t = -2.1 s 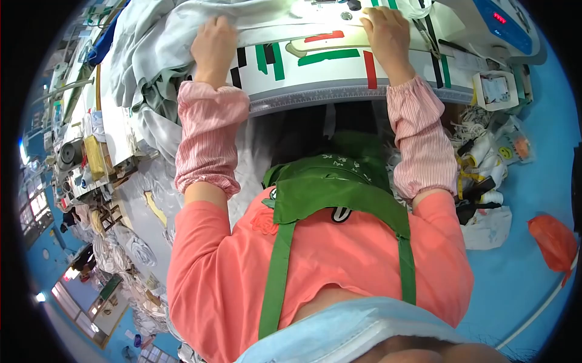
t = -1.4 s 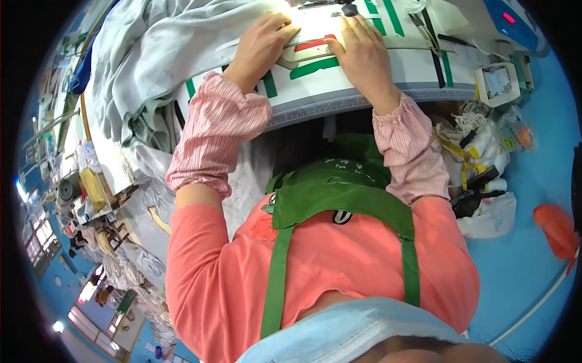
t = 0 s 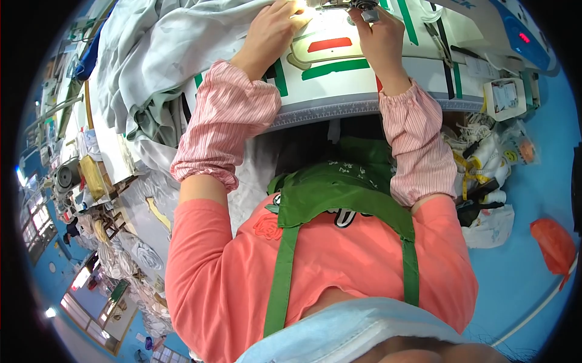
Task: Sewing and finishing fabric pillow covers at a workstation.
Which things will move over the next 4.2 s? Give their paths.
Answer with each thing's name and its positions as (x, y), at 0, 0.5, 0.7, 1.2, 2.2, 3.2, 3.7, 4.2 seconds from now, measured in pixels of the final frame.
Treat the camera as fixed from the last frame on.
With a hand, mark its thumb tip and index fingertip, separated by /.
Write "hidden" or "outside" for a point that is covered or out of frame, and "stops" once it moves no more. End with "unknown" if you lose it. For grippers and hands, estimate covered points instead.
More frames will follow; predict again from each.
pale grey-green fabric pillow cover: (177, 50) (174, 53) (177, 50) (176, 49) (200, 38) (226, 78) (211, 118) (258, 175)
left hand: (296, 28)/(306, 21) (300, 35)/(310, 27) (303, 35)/(313, 28) (298, 26)/(310, 17) (299, 49)/(292, 39) (266, 39)/(263, 8) (178, 55)/(174, 48) (202, 85)/(193, 69)
right hand: (352, 14)/(352, 2) (353, 18)/(354, 11) (338, 32)/(334, 27) (340, 30)/(335, 21) (323, 105)/(317, 101) (324, 35)/(331, 32) (243, 242)/(229, 216) (318, 264)/(315, 256)

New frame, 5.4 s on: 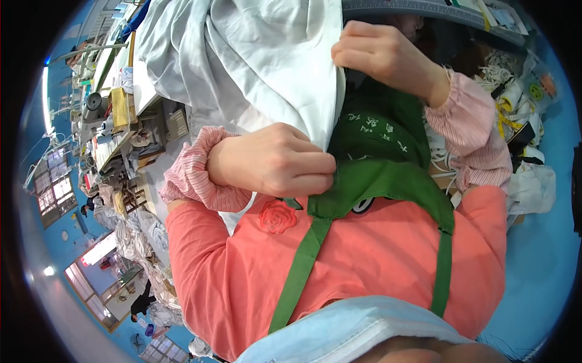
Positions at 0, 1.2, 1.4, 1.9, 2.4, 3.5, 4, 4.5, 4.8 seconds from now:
pale grey-green fabric pillow cover: (259, 64) (278, 13) (278, 11) (279, 8) (275, 5) outside outside outside (275, 22)
left hand: (309, 181)/(308, 175) outside outside outside outside outside outside outside outside
right hand: (352, 66)/(344, 61) (374, 62)/(372, 54) (374, 59)/(372, 52) (372, 51)/(371, 43) (369, 44)/(367, 37) (366, 40)/(365, 32) (358, 12)/(356, 6) outside outside

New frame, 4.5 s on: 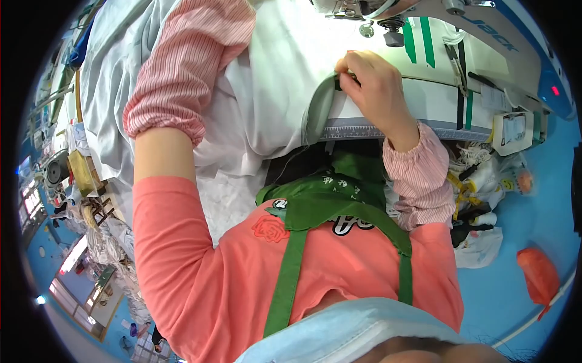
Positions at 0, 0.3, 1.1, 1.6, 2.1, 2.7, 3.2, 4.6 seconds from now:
pale grey-green fabric pillow cover: (250, 73) (238, 79) (236, 205) (253, 282) (250, 319) (256, 306) (235, 165) (250, 91)
left hand: outside outside (160, 126)/(158, 107) (288, 289)/(289, 290) (258, 316)/(258, 327) (277, 320)/(291, 320) (273, 206)/(274, 179) (251, 1)/outside
right hand: (345, 73)/(344, 69) (353, 74)/(341, 66) (298, 282)/(283, 268) (308, 303)/(300, 296) (288, 301)/(282, 308) (302, 288)/(293, 289) (337, 212)/(337, 214) (349, 135)/(347, 132)

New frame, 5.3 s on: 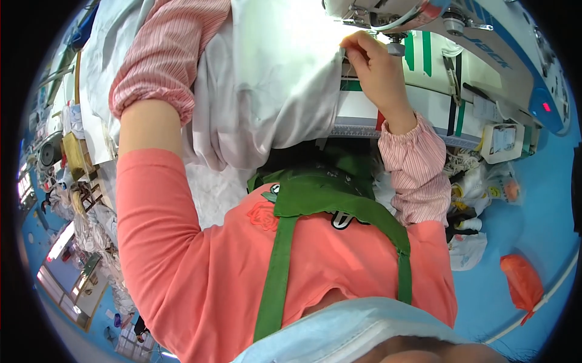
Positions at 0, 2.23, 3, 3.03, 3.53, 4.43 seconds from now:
pale grey-green fabric pillow cover: (241, 68) (76, 158) (146, 221) (146, 222) (136, 212) (230, 135)
left hand: outside (83, 317)/(82, 319) (123, 336)/(114, 328) (123, 338)/(114, 329) (112, 335)/(104, 328) (292, 90)/(289, 65)
right hand: (345, 51)/(343, 47) (62, 254)/(56, 235) (188, 232)/(178, 236) (185, 233)/(174, 240) (169, 268)/(164, 272) (322, 211)/(319, 208)

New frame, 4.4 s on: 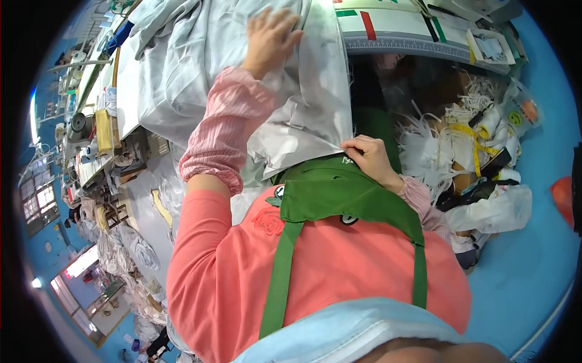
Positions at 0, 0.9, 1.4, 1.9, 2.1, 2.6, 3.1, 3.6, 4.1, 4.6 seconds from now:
pale grey-green fabric pillow cover: (255, 77) (256, 65) (257, 61) (254, 56) (254, 55) (260, 42) (256, 56) (238, 91) (246, 86) (258, 47)
left hand: (302, 35)/(297, 18) (257, 41)/(240, 22) (235, 18)/(219, 4) outside outside outside (264, 8)/(257, 4) (286, 118)/(283, 118) (301, 122)/(297, 115) (271, 33)/(254, 14)
right hand: (348, 150)/(343, 146) (346, 130)/(343, 124) (344, 93)/(340, 87) (337, 46)/(330, 39) (332, 30)/(325, 26) (329, 8)/(322, 6) (363, 93)/(360, 86) (330, 128)/(324, 120) (340, 128)/(328, 126) (348, 109)/(342, 103)

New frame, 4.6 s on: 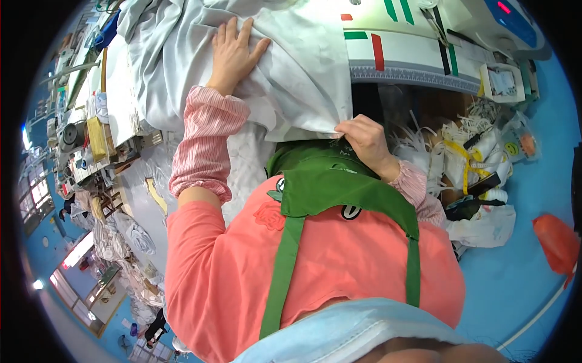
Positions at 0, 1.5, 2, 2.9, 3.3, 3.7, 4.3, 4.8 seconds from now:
pale grey-green fabric pillow cover: (255, 59) (250, 46) (216, 66) (201, 58) (191, 70) (181, 77) (249, 61) (251, 51)
left hand: (269, 41)/(250, 18) outside (188, 58)/(179, 45) (218, 34)/(208, 39) (224, 31)/(209, 41) (264, 72)/(250, 72) (246, 58)/(242, 45) (250, 40)/(244, 22)
right hand: (346, 132)/(341, 128) (343, 33)/(336, 29) (317, 103)/(318, 105) (314, 117)/(314, 104) (292, 64)/(292, 53) (283, 73)/(274, 58) (363, 121)/(355, 118) (361, 93)/(349, 88)

